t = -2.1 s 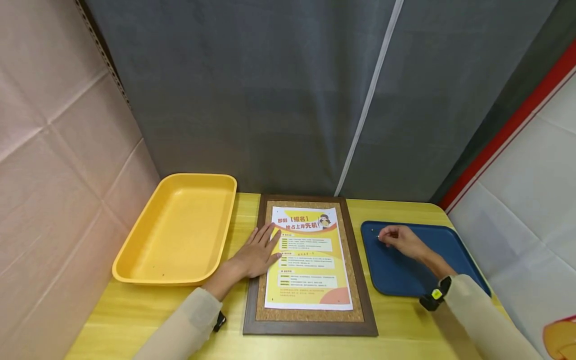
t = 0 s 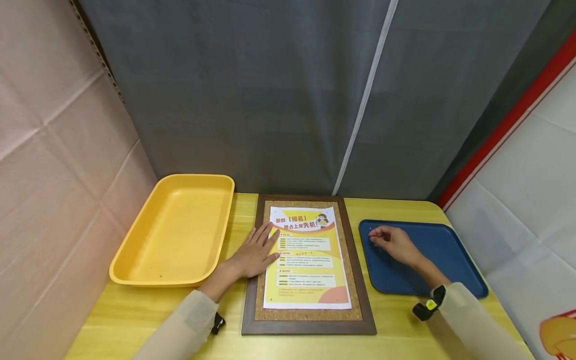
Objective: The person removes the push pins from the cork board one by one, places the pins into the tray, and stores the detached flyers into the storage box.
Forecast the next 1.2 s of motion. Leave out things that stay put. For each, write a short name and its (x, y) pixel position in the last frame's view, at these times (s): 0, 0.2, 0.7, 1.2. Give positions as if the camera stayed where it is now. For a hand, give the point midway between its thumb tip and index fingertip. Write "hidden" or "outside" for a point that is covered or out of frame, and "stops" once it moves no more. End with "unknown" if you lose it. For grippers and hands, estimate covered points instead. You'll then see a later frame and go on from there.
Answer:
right hand: (372, 239) (362, 239) (345, 240) unknown

